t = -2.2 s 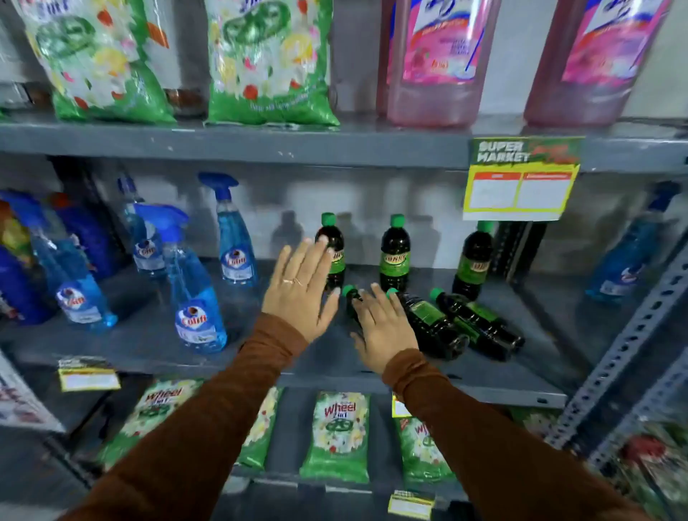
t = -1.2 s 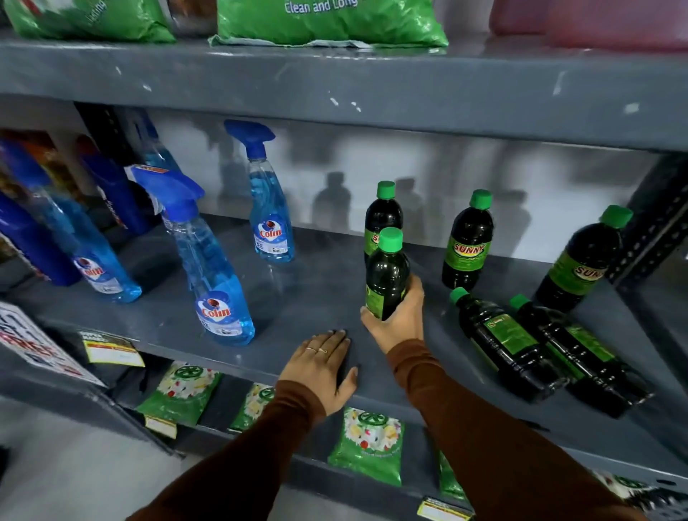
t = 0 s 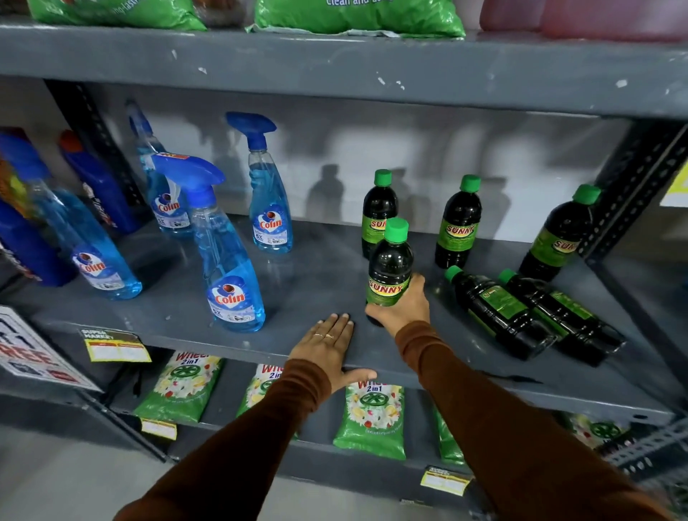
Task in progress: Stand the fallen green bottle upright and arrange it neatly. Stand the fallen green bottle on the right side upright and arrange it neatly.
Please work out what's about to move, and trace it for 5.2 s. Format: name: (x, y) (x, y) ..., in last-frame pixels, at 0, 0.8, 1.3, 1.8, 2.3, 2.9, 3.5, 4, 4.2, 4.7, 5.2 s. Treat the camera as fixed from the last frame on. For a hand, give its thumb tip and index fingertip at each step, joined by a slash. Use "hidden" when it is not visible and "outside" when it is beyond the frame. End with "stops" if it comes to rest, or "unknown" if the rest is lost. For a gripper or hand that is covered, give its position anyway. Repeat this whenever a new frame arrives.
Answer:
dark Sunny bottle with green cap: (389, 272) (380, 306) stops
dark Sunny bottle with green cap: (499, 313) (499, 313) (495, 310) (464, 268) (482, 281) (483, 275) (496, 312) (507, 328) (498, 325) stops
dark Sunny bottle with green cap: (562, 317) (562, 317) (562, 317) (562, 317) (562, 317) (562, 317) (562, 317) (562, 317) (562, 317) (556, 309) (584, 287)
left hand: (380, 372)/(349, 313) (371, 373)/(341, 315) (380, 374)/(342, 314) (384, 376)/(342, 315) (384, 375)/(343, 315) (383, 374)/(344, 313) (372, 375)/(340, 327) (376, 379)/(342, 326) (376, 380)/(341, 324) (371, 365)/(331, 347) (372, 364)/(330, 343)
right hand: (366, 309)/(400, 283) (358, 343)/(391, 304) (470, 317)/(479, 291) (454, 306)/(491, 274) (456, 304)/(504, 280) (452, 310)/(499, 282) (463, 354)/(491, 321) (475, 382)/(489, 335) (521, 361)/(516, 326) (545, 329)/(542, 313) (549, 313)/(607, 298)

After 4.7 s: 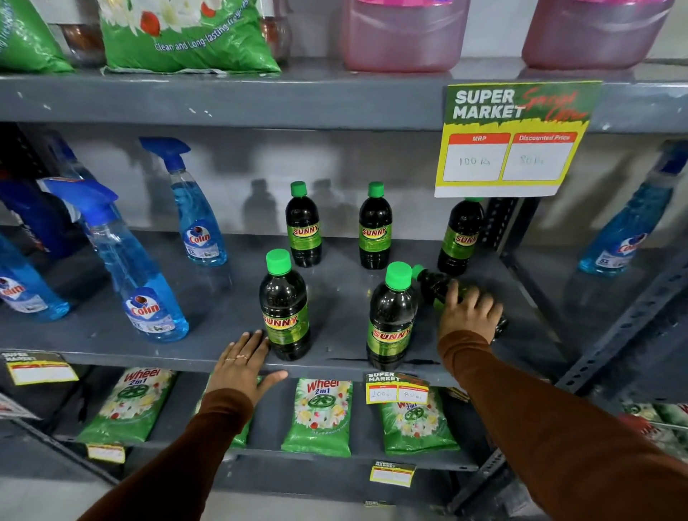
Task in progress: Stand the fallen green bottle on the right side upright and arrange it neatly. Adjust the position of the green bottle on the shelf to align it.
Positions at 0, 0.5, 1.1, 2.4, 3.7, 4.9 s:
dark Sunny bottle with green cap: (459, 300) (475, 277) (482, 281) (495, 311) (496, 320) (496, 320)
left hand: (287, 363)/(259, 351) (287, 362)/(258, 348) (288, 368)/(263, 340) (283, 364)/(263, 333) (240, 320)/(269, 321) (338, 320)/(366, 329)
right hand: (449, 318)/(451, 304) (450, 303)/(497, 285) (444, 294)/(513, 294) (461, 341)/(506, 318) (289, 342)/(306, 323) (385, 365)/(412, 333)

